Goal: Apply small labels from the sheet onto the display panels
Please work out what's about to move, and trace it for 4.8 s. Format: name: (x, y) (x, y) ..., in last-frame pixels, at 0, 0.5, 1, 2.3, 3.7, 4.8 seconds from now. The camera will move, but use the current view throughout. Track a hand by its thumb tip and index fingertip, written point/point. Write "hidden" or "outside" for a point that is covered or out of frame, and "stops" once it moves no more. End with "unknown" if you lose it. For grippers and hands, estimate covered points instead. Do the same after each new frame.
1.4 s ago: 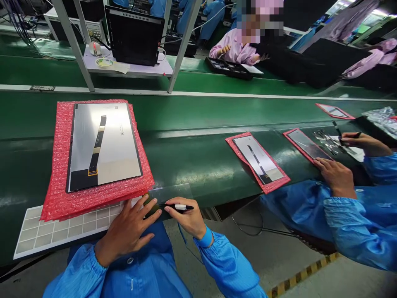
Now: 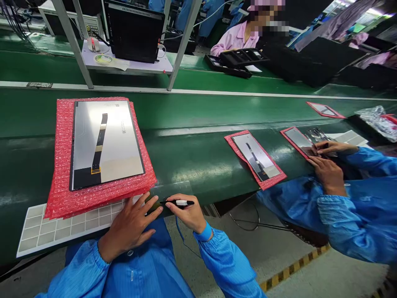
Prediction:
black tweezers with white band: (179, 203) (180, 202) (179, 202) (150, 159) (121, 149) (123, 149)
small translucent yellow label: hidden hidden hidden (118, 173) (103, 170) (105, 169)
left hand: (151, 226)/(163, 208) (150, 226)/(163, 208) (153, 227)/(163, 208) (67, 214)/(82, 187) (60, 202)/(73, 186) (58, 205)/(75, 183)
right hand: (166, 203)/(166, 202) (167, 202)/(167, 200) (167, 203)/(166, 202) (124, 163)/(138, 162) (95, 156)/(114, 154) (97, 157)/(116, 155)

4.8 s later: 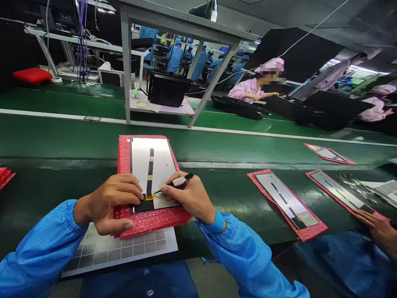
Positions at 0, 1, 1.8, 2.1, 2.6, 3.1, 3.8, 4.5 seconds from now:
black tweezers with white band: (176, 183) (181, 181) (182, 181) (182, 182) (240, 258) (183, 231) stops
left hand: (134, 227)/(143, 209) (138, 231)/(159, 194) (126, 250)/(147, 201) (146, 261)/(161, 203) (152, 285)/(162, 268) (163, 274)/(169, 243) stops
right hand: (157, 187)/(167, 186) (163, 182)/(171, 183) (165, 182)/(171, 182) (165, 182)/(172, 182) (207, 241)/(209, 240) (172, 231)/(171, 230) stops

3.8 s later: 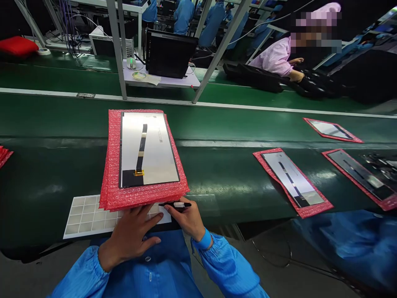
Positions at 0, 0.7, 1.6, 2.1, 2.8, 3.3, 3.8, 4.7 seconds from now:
black tweezers with white band: (176, 204) (176, 205) (184, 164) (174, 161) (174, 160) (173, 160) stops
small gray square label: hidden hidden (145, 180) (139, 173) stops
left hand: (158, 239)/(164, 214) (158, 238)/(163, 214) (117, 213)/(131, 188) (112, 213)/(132, 181) (111, 214)/(133, 178) (112, 217)/(133, 179) (116, 216)/(136, 180) (118, 218)/(135, 183)
right hand: (166, 204)/(166, 204) (166, 205)/(167, 206) (162, 167)/(170, 167) (155, 164)/(161, 166) (155, 163)/(160, 165) stops

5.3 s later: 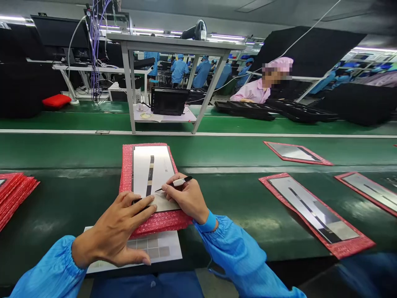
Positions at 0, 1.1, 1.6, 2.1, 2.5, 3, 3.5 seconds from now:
black tweezers with white band: (176, 184) (177, 184) (196, 189) (210, 196) (198, 202) (201, 199) (200, 198)
left hand: (149, 262)/(157, 207) (150, 265)/(159, 209) (152, 255)/(160, 210) (127, 193)/(125, 185) (130, 177)/(125, 182) (131, 175)/(124, 184) (129, 174)/(125, 181)
right hand: (161, 186)/(167, 187) (161, 185)/(167, 186) (180, 186)/(184, 188) (197, 193)/(194, 198) (179, 203)/(180, 195) stops

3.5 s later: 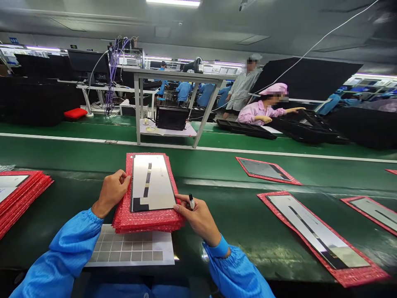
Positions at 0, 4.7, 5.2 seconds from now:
display panel on red bubble-wrap sleeve: (153, 182) (70, 199) (71, 199)
left hand: (131, 177)/(127, 183) (55, 232)/(58, 217) (56, 232)/(58, 217)

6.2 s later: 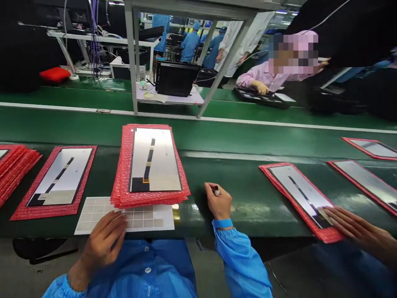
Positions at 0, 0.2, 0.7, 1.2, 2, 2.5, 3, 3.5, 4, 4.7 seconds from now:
black tweezers with white band: (216, 190) (221, 199) (210, 222) (211, 214) (197, 209) stops
left hand: (120, 229)/(129, 223) (150, 234)/(160, 225) (167, 236)/(173, 219) (172, 233)/(177, 212) (174, 238)/(180, 214) (171, 245)/(178, 216) (173, 246)/(178, 216) (176, 245)/(176, 212) (175, 247)/(176, 213) (173, 246)/(177, 216)
right hand: (206, 183)/(204, 186) (210, 187)/(204, 190) (199, 211)/(189, 214) (201, 202)/(192, 206) (186, 207)/(185, 205) stops

